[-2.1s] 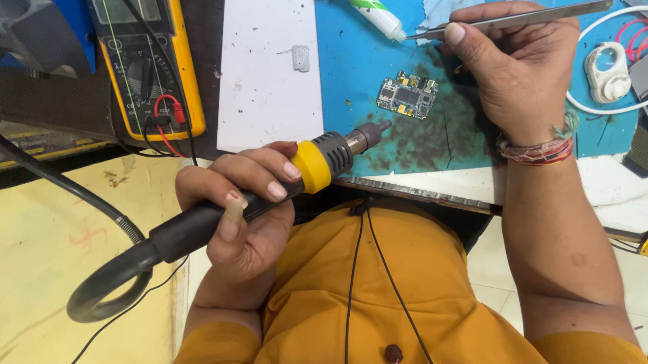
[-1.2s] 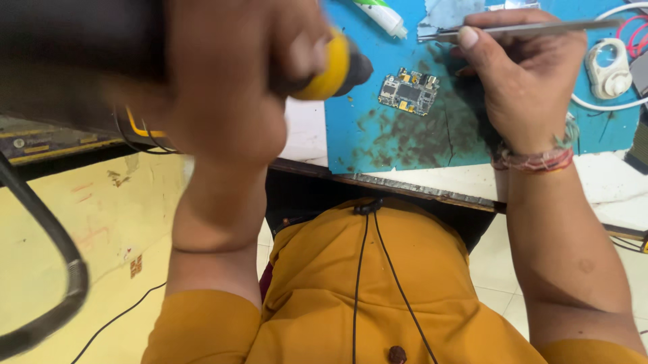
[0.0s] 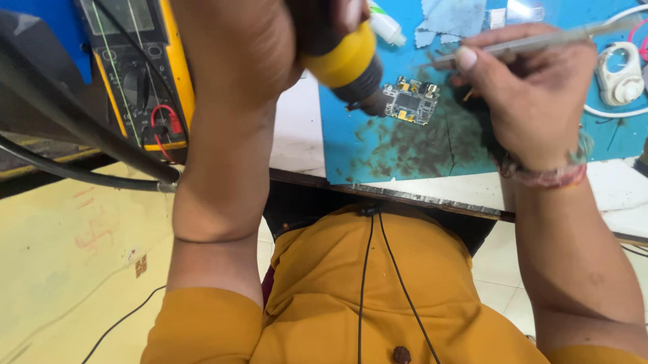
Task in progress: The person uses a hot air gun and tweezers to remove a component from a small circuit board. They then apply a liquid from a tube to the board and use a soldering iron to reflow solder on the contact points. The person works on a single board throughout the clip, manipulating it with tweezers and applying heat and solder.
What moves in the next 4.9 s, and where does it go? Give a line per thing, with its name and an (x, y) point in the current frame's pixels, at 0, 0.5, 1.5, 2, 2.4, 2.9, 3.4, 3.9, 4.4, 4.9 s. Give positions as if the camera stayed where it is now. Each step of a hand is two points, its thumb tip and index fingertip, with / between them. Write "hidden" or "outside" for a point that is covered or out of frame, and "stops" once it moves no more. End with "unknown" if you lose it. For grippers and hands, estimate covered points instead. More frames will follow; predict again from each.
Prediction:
black and yellow hot air gun: (349, 49) (363, 39) (379, 46) (358, 2) (360, 5) outside outside outside outside outside
metal tweezers: (516, 45) (501, 123) (487, 125) (481, 124) (481, 124) (479, 110) (461, 110) (491, 135) (481, 139) (486, 131)
right hand: (467, 51)/(470, 44) (450, 117)/(459, 107) (437, 116)/(442, 109) (434, 117)/(439, 104) (434, 115)/(439, 101) (461, 106)/(466, 90) (432, 114)/(450, 76) (470, 122)/(479, 91) (443, 128)/(453, 109) (445, 118)/(452, 107)

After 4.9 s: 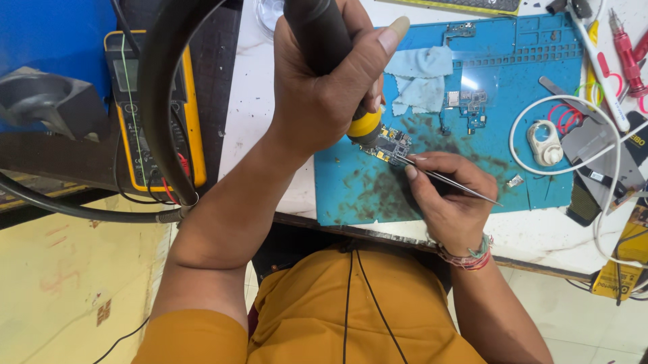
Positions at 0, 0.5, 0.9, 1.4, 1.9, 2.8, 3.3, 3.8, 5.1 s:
black and yellow hot air gun: (339, 71) (343, 71) (342, 76) (342, 72) (346, 73) (353, 78) (350, 80) (354, 84) (361, 107)
metal tweezers: (448, 180) (447, 180) (497, 186) outside hidden hidden hidden (495, 169) (447, 175)
bundle of banknotes: hidden hidden hidden hidden (547, 126) (526, 109) (465, 83) stops
left hand: (394, 37)/(369, 70) (398, 37)/(374, 69) (396, 40)/(367, 73) (391, 39)/(363, 72) (394, 36)/(376, 69) (392, 38)/(395, 63) (391, 37)/(392, 62) (393, 38)/(394, 61) (386, 50)/(392, 75)
right hand: (414, 168)/(420, 159) (412, 167)/(418, 158) (545, 177)/(505, 165) outside (545, 122)/(580, 99) (548, 109)/(569, 86) (610, 132)/(585, 147) (478, 156)/(478, 152) (413, 165)/(417, 159)

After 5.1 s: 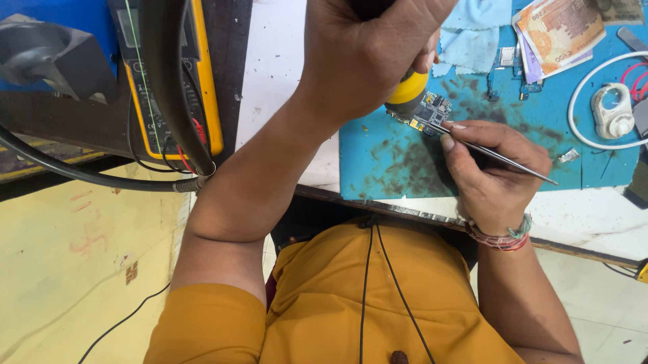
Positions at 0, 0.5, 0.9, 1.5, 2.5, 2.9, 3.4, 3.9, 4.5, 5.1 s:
left hand: outside/(443, 29) (443, 0)/(453, 12) (440, 2)/(454, 12) (436, 2)/(454, 10) (429, 20)/(442, 26) (428, 23)/(429, 35) (432, 21)/(433, 34) (431, 19)/(439, 30) (432, 17)/(431, 37) (428, 21)/(427, 40)

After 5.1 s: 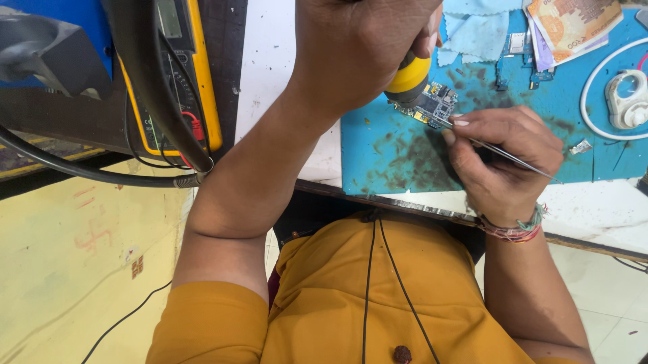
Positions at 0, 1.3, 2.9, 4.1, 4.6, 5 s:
black and yellow hot air gun: (405, 66) (406, 62) (413, 20) hidden hidden hidden
metal tweezers: (491, 148) (512, 137) (571, 97) (556, 132) (547, 126) (539, 119)
left hand: (438, 1)/(437, 22) outside/(421, 25) outside unknown
right hand: (451, 132)/(462, 125) (478, 122)/(492, 116) (586, 116)/(592, 126) (526, 110)/(538, 109) (512, 104)/(524, 102) (507, 103)/(521, 99)

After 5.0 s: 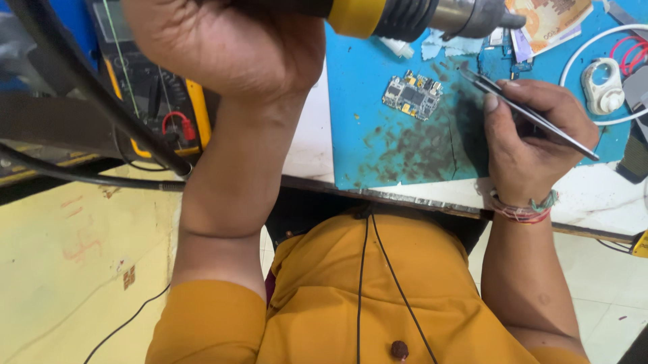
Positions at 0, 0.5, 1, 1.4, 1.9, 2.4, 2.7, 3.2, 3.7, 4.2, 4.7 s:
black and yellow hot air gun: hidden outside (46, 72) (37, 80) stops
metal tweezers: (529, 114) (549, 119) (543, 127) (541, 130) (586, 130) hidden hidden hidden hidden hidden hidden
bundle of banknotes: (552, 22) (552, 22) (552, 22) (552, 22) (552, 22) (552, 22) (542, 36) (545, 172) (346, 264) (359, 230) hidden
right hand: (498, 100)/(511, 95) (516, 106)/(532, 99) (509, 103)/(525, 97) (508, 108)/(528, 99) (569, 107)/(592, 91) (618, 31)/(631, 1) (536, 36)/outside (553, 148)/(542, 122) (362, 250)/(351, 256) (386, 225)/(364, 231) (407, 249)/(388, 248)

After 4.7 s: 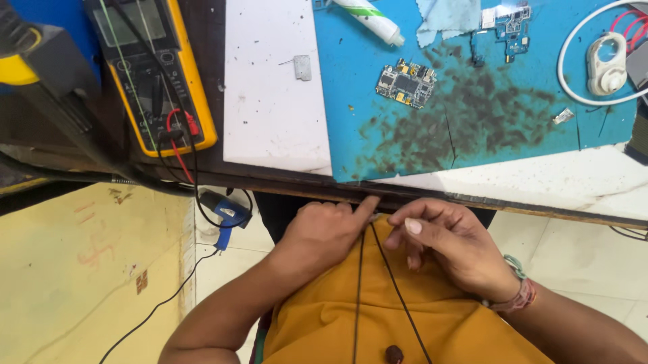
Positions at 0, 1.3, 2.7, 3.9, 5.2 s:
left hand: (362, 221)/(367, 199) (387, 132)/(389, 111) (351, 62)/(375, 13) stops
right hand: (411, 223)/(392, 224) (594, 103)/(595, 91) (452, 59)/(461, 45) (446, 55)/(456, 40) (449, 58)/(459, 46)

